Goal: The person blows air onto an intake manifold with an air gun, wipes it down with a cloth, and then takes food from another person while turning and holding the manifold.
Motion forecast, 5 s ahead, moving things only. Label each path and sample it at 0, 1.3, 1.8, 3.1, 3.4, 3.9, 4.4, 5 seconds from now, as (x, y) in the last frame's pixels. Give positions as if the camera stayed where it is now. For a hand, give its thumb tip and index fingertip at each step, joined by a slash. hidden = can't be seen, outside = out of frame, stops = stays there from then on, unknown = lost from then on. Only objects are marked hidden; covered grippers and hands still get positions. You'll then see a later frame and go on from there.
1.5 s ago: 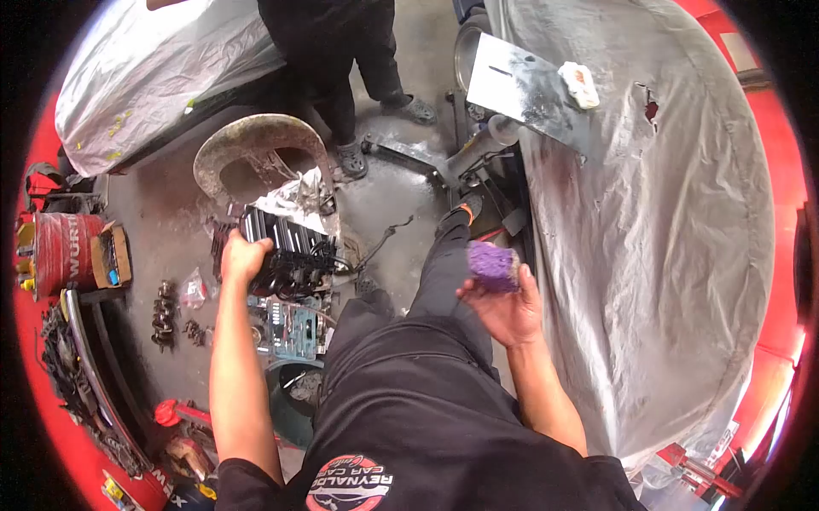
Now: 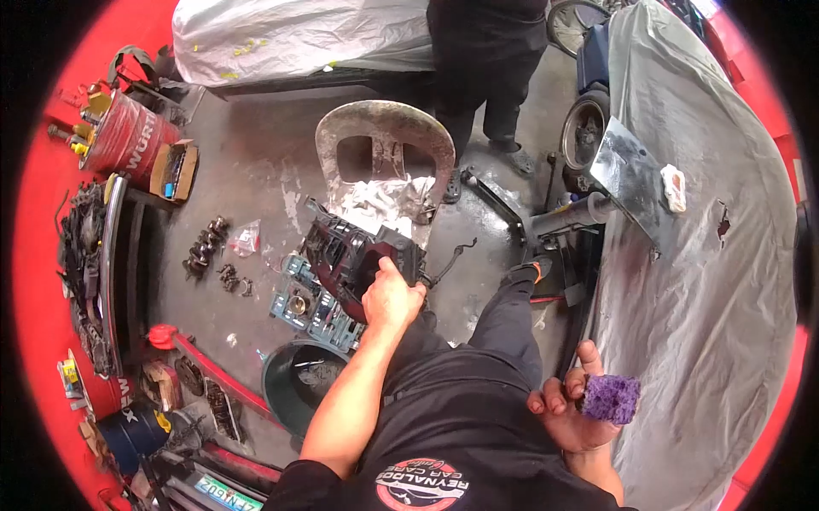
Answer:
black plastic intake manifold: (362, 262) (351, 247) (368, 226) (350, 246) (348, 248) (351, 237) (348, 235) (343, 235)
piece of purple cake: (610, 399) (587, 377) (592, 377) (542, 338) (529, 351) (530, 363) (531, 363) (537, 362)
left hand: (419, 287)/(386, 270) (379, 260)/(344, 240) (372, 228)/(347, 208) (375, 297)/(338, 266) (385, 297)/(354, 270) (405, 274)/(375, 249) (406, 262)/(374, 240) (400, 259)/(369, 240)
right hand: (638, 391)/(586, 339) (624, 372)/(570, 328) (628, 377)/(583, 333) (566, 334)/(540, 324) (549, 345)/(526, 343) (551, 357)/(529, 356) (552, 357)/(530, 356) (556, 355)/(536, 354)

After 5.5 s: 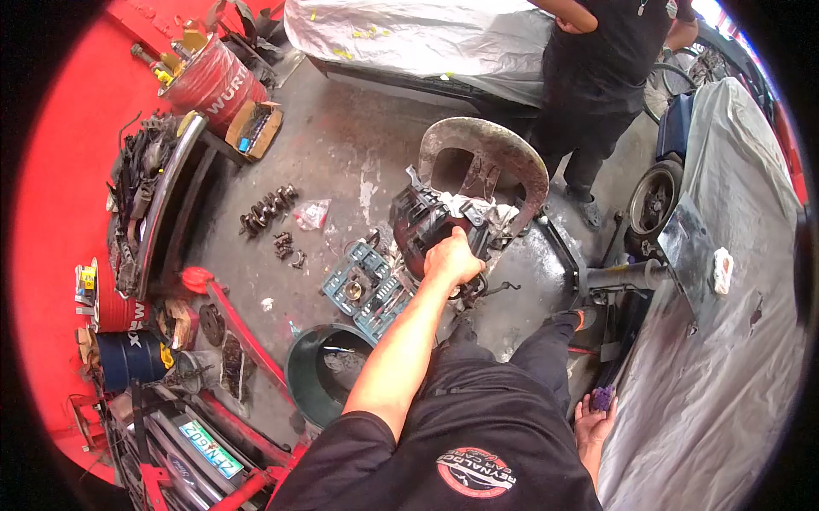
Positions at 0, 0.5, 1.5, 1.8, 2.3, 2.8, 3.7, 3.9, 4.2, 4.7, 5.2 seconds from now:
black plastic intake manifold: (434, 233) (434, 233) (474, 229) (479, 231) (476, 234) (472, 234) (477, 242) (474, 245) (467, 251) (460, 250) (456, 239)
piece of purple cake: (601, 399) (614, 393) (632, 364) (633, 377) (600, 432) (626, 420) (615, 417) (607, 421) (610, 423) (624, 417) (618, 427)
left hand: (481, 266)/(455, 239) (485, 265)/(456, 242) (489, 252)/(469, 232) (487, 249)/(470, 231) (486, 250)/(472, 234) (481, 255)/(464, 233) (485, 265)/(462, 243) (481, 272)/(460, 250) (467, 287)/(452, 264) (480, 285)/(459, 263) (499, 281)/(473, 261)
right hand: (617, 398)/(604, 392) (630, 395)/(616, 387) (646, 359)/(631, 358) (647, 376)/(635, 374) (613, 432)/(601, 426) (638, 424)/(626, 419) (628, 417)/(615, 412) (621, 421)/(607, 416) (625, 423)/(611, 418) (637, 416)/(625, 412) (632, 428)/(618, 425)

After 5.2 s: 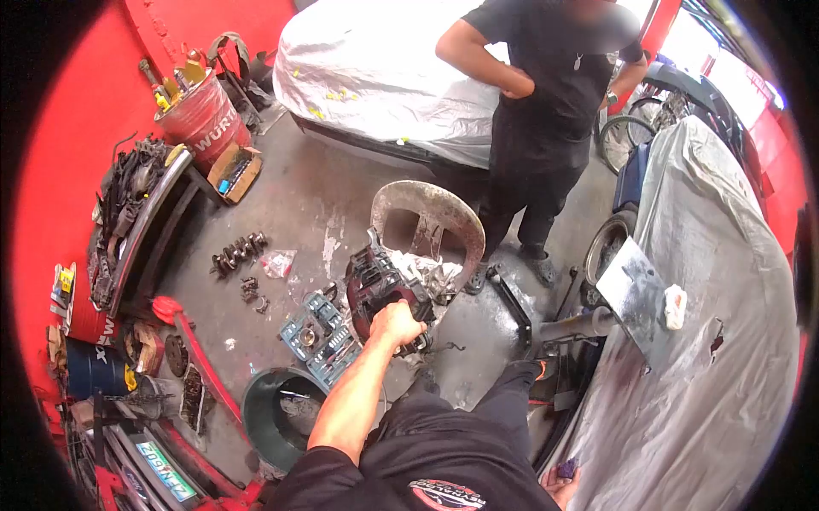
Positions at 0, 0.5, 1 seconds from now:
piece of purple cake: (567, 469) (569, 446) (573, 436)
right hand: (582, 468)/(567, 467) (580, 448)/(574, 440) (580, 438)/(575, 429)

